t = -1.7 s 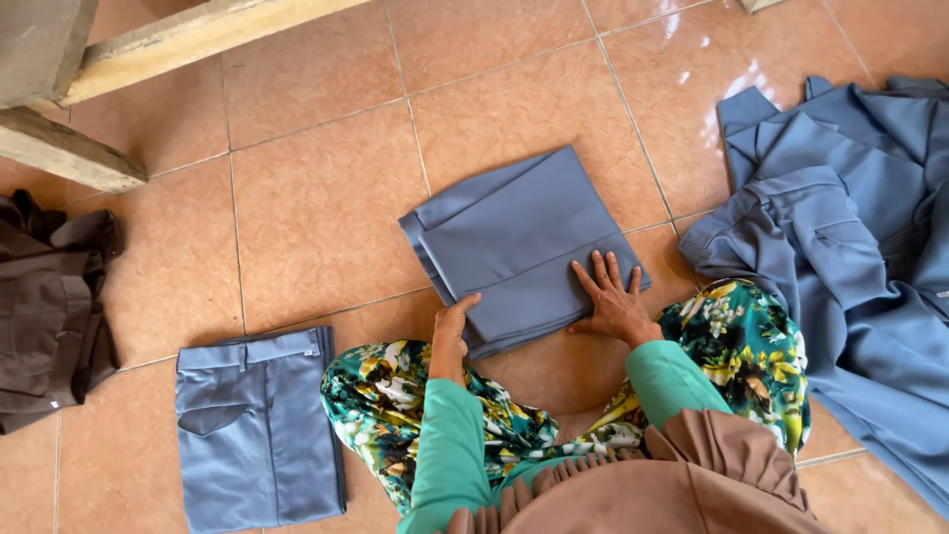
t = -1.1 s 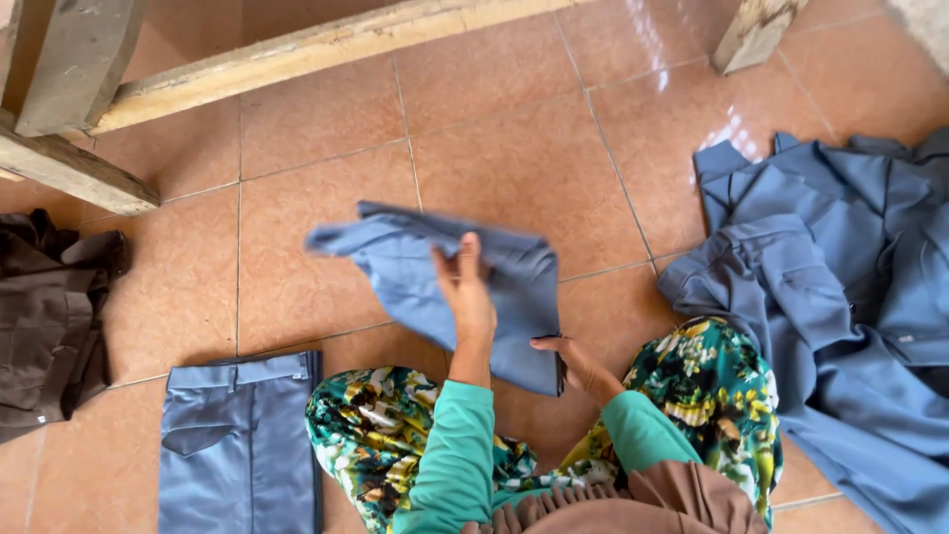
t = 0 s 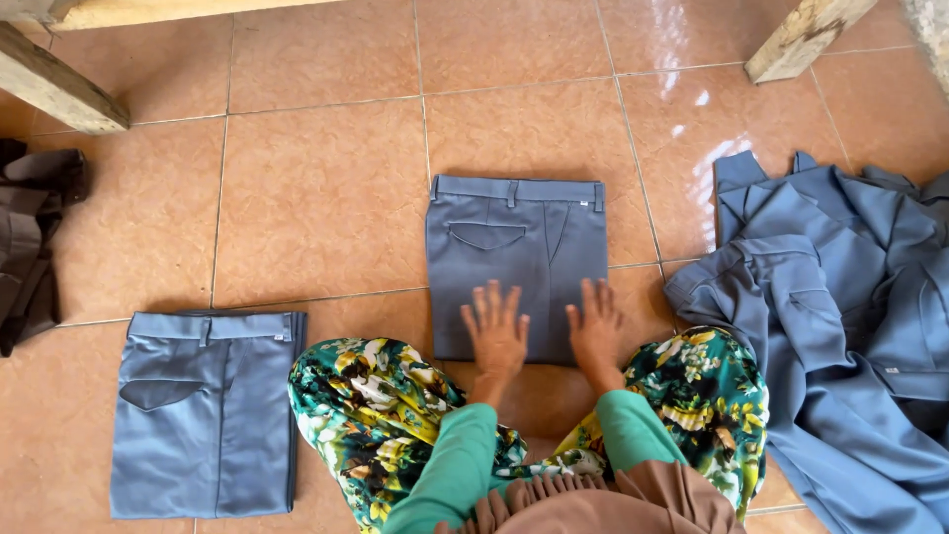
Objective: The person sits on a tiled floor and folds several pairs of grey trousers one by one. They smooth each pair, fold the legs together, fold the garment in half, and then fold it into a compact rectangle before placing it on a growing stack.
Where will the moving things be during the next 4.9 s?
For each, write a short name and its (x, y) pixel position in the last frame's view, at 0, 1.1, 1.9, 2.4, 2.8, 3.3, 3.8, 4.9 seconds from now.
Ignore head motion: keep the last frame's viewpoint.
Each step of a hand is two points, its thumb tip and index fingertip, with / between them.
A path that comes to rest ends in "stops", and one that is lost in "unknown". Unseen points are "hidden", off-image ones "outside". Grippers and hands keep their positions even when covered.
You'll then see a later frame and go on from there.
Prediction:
grey-blue trousers: (516, 270) (500, 275) (94, 355) (136, 428) (150, 422) (336, 301) stops
grey-blue trousers: (808, 371) (808, 371) (808, 371) (808, 371) (808, 371) (808, 371) (808, 371) (874, 454)
left hand: (521, 316)/(510, 289) (492, 324)/(473, 335) (108, 424)/(96, 417) (159, 512)/(147, 526) (217, 499)/outside (213, 344)/(179, 342) (390, 251)/(363, 232) (681, 299)/(676, 257)
right hand: (571, 309)/(588, 280) (545, 318)/(552, 308) (269, 231)/(275, 192) (272, 341)/(265, 315) (280, 321)/(272, 303) (266, 315)/(265, 282) (443, 254)/(457, 226) (765, 332)/(811, 301)

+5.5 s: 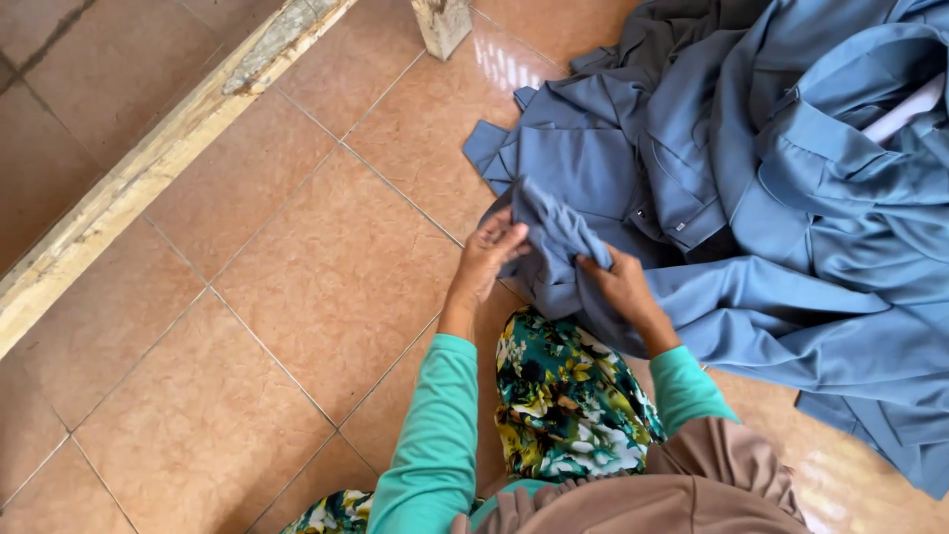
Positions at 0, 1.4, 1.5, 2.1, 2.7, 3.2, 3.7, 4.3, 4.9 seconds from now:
grey-blue trousers: (712, 304) (638, 267) (627, 276) (599, 298) (441, 327) (409, 342) (400, 348) (394, 348) (393, 352)
left hand: (525, 230)/(518, 213) (442, 285)/(437, 276) (426, 291)/(430, 287) (417, 278)/(402, 301) (253, 454)/(239, 479) (357, 426)/(379, 433) (374, 419)/(389, 429) (388, 421)/(397, 424) (379, 421)/(390, 417)
right hand: (573, 263)/(584, 252) (494, 222)/(500, 216) (465, 298)/(466, 278) (475, 331)/(481, 291) (424, 387)/(399, 378) (419, 417)/(422, 408) (394, 382)/(389, 378) (382, 363)/(378, 353) (377, 395)/(378, 392)

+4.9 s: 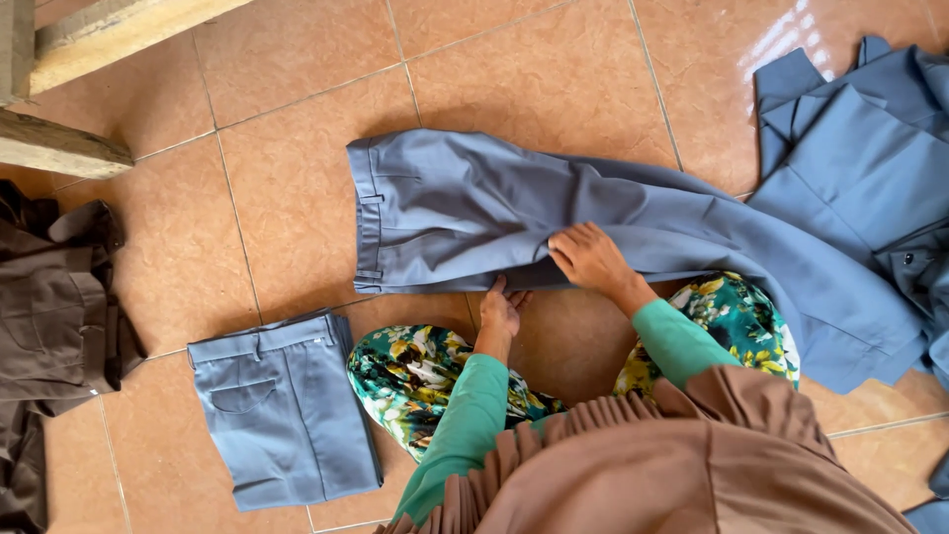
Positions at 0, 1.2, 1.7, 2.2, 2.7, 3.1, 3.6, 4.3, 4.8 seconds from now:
grey-blue trousers: (608, 220) (451, 228) (448, 229) (466, 223) (452, 231) (465, 220) (460, 230) (466, 224) (472, 228)
left hand: (504, 274)/(510, 276) (345, 276)/(325, 300) (487, 263)/(488, 274) (468, 253)/(472, 265) (511, 274)/(506, 286) (492, 267)/(498, 274) (500, 230)/(499, 231) (482, 150)/(475, 147) (533, 276)/(532, 264)
right hand: (550, 250)/(554, 248) (542, 287)/(526, 275) (676, 224)/(709, 215) (728, 146)/(744, 139) (687, 219)/(720, 220) (743, 189)/(763, 183) (724, 226)/(738, 212) (720, 218)/(738, 211) (722, 211)/(740, 203)

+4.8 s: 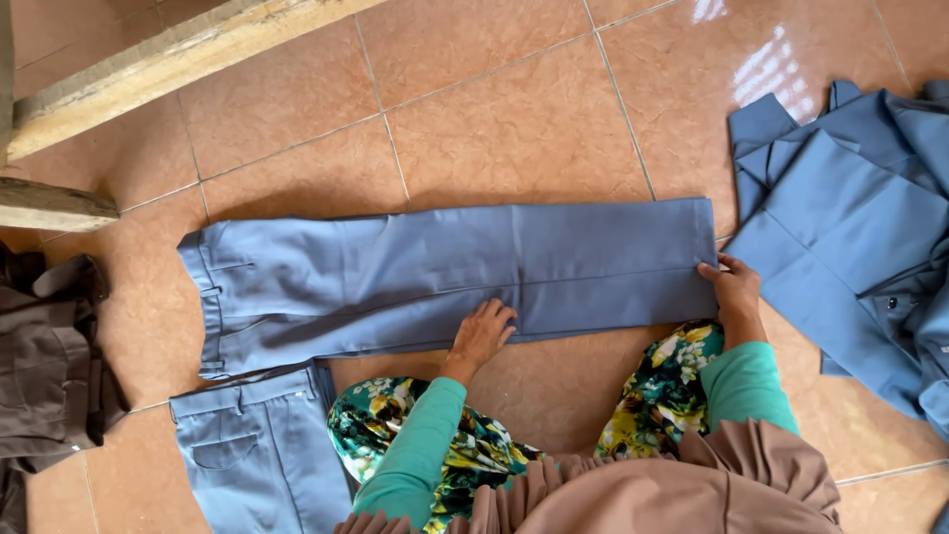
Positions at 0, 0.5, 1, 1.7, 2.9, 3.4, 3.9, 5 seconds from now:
grey-blue trousers: (452, 282) (452, 283) (478, 288) (473, 282) (474, 291) (473, 287) (473, 293) (546, 297)
left hand: (513, 330)/(512, 318) (506, 339)/(503, 336) (535, 355)/(533, 341) (459, 303)/(463, 296) (455, 352)/(456, 353) (469, 319)/(463, 322) (471, 321)/(466, 324) (572, 351)/(568, 316)
right hand: (698, 263)/(716, 254) (695, 265)/(711, 256) (753, 265)/(764, 240) (513, 296)/(516, 266) (526, 299)/(529, 280) (640, 315)/(660, 295) (536, 364)/(540, 367) (652, 304)/(659, 255)

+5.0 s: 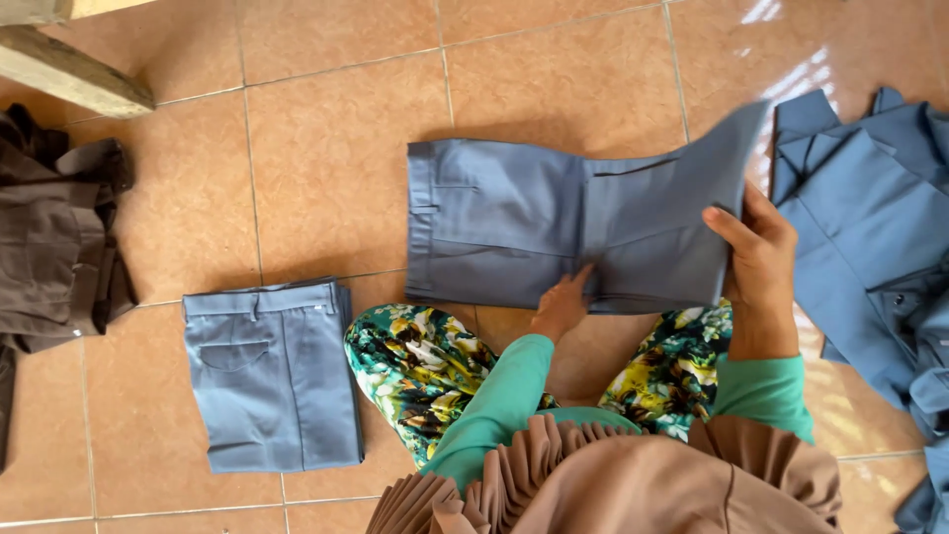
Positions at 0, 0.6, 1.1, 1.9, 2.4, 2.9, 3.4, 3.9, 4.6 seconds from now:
grey-blue trousers: (581, 225) (529, 229) (528, 229) (532, 217) (555, 207) (560, 212) (528, 189) (537, 206) (551, 208)
left hand: (588, 294)/(588, 262) (474, 250)/(461, 240) (476, 267)/(435, 262) (560, 194)/(528, 172) (491, 267)/(473, 274) (485, 262)/(466, 249) (473, 259)/(469, 241) (473, 271)/(462, 256) (526, 213)/(519, 180)
right hand: (702, 212)/(715, 171) (577, 257)/(582, 235) (563, 309)/(579, 259) (579, 287)/(582, 269) (610, 301)/(631, 268) (560, 157)/(563, 139) (495, 107)/(508, 106) (491, 99)/(501, 96) (602, 210)/(619, 186)

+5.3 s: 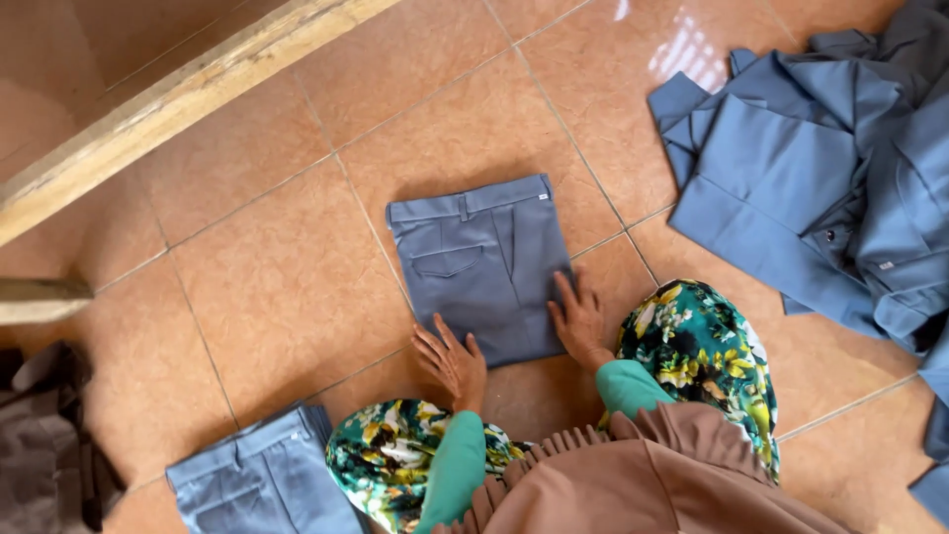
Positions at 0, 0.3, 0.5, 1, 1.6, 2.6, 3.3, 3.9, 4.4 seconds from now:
grey-blue trousers: (482, 271) (488, 280) (485, 288) (441, 344) outside (270, 513) (270, 513) (270, 513) hidden
left hand: (474, 334)/(446, 317) (524, 348)/(515, 364) (509, 354)/(493, 361) (421, 415)/(415, 394) outside (262, 526)/outside (344, 387)/(305, 380) (496, 302)/(469, 279) (746, 312)/(762, 274)
right hand: (550, 305)/(554, 275) (550, 343)/(585, 305) (526, 355)/(548, 326) (529, 292)/(526, 274) (256, 454)/(270, 415) (266, 499)/(245, 472) (365, 369)/(357, 331) (517, 297)/(529, 261) (751, 306)/(778, 285)

